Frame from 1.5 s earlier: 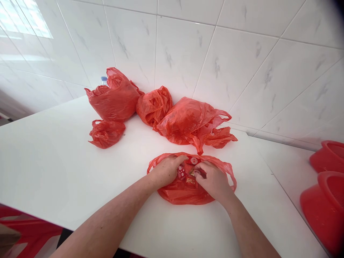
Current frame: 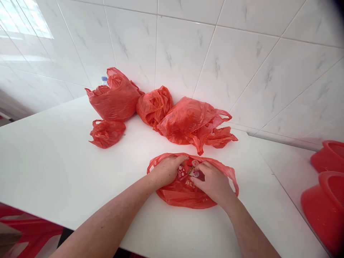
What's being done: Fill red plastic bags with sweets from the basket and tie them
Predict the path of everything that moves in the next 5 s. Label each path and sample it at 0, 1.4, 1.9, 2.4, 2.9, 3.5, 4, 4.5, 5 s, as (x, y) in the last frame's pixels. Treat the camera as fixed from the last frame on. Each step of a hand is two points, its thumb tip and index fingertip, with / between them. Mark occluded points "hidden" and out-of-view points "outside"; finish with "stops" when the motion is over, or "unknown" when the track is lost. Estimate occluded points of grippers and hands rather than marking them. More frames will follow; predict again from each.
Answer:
red plastic bag with sweets: (189, 185) (190, 184) (190, 185) (190, 181) (192, 181) (209, 170) (206, 166) (205, 179) (206, 175)
left hand: (178, 166)/(189, 161) (177, 163)/(190, 163) (177, 165)/(189, 164) (175, 156)/(184, 153) (169, 161)/(163, 150) (159, 139)/(160, 125) (159, 145)/(159, 133) (184, 169)/(189, 161) (167, 141)/(174, 141)
right hand: (193, 177)/(196, 175) (201, 169)/(193, 162) (198, 169)/(193, 163) (212, 161)/(209, 157) (228, 166)/(239, 175) (270, 162)/(256, 155) (277, 176)/(240, 146) (217, 174)/(213, 164) (240, 159)/(231, 165)

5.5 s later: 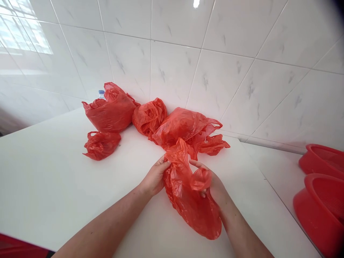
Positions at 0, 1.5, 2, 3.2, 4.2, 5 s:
red plastic bag with sweets: (192, 192) (191, 204) (192, 203) (185, 194) (187, 173) (185, 175)
left hand: (173, 160)/(176, 156) (174, 174)/(181, 168) (175, 182)/(186, 170) (182, 180)/(174, 150) (169, 166)/(175, 149) (178, 166)/(179, 164)
right hand: (199, 172)/(191, 163) (195, 175)/(191, 183) (192, 179)/(190, 176) (187, 183)/(185, 175) (199, 170)/(198, 163) (193, 170)/(191, 161)

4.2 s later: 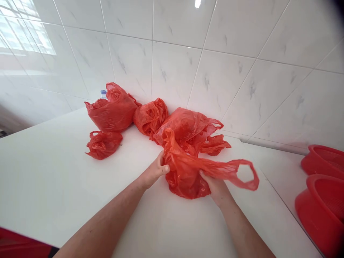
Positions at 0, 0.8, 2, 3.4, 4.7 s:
red plastic bag with sweets: (188, 172) (185, 174) (185, 185) (185, 202) (183, 199)
left hand: (170, 165)/(176, 148) (179, 166)/(180, 163) (178, 170)/(179, 170) (192, 188)/(189, 169) (186, 175)/(180, 170)
right hand: (200, 170)/(199, 163) (194, 169)/(192, 160) (200, 167)/(196, 171) (193, 171)/(197, 186) (186, 177)/(185, 173)

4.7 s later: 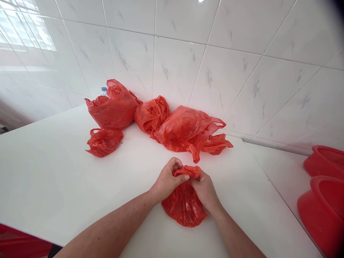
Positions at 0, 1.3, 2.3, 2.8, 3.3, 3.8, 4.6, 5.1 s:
red plastic bag with sweets: (185, 199) (204, 186) (184, 193) (133, 145) (115, 145) stops
empty red plastic bag: (217, 145) (217, 145) (217, 145) (217, 145) (217, 145) (219, 143) (193, 168) (193, 167)
left hand: (188, 174)/(182, 169) (189, 179)/(177, 184) (179, 181)/(191, 182) (132, 145)/(132, 134) (129, 145)/(126, 140) (160, 154)/(166, 147) (175, 165)/(178, 165) (173, 163)/(171, 156)
right hand: (188, 176)/(187, 172) (221, 169)/(219, 162) (194, 170)/(192, 174) (196, 171)/(195, 171) (210, 162)/(211, 157) (212, 157)/(212, 147) (179, 189)/(181, 174) (204, 169)/(205, 162)

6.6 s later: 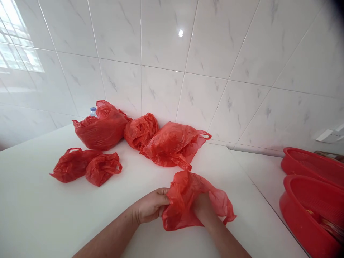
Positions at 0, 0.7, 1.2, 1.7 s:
empty red plastic bag: (193, 201) (173, 193) (179, 204) (181, 206)
left hand: (176, 204)/(175, 206) (188, 217)/(191, 223) unknown
right hand: (189, 186)/(186, 196) (188, 202)/(180, 191) (194, 191)/(189, 184) (197, 179)/(196, 179)

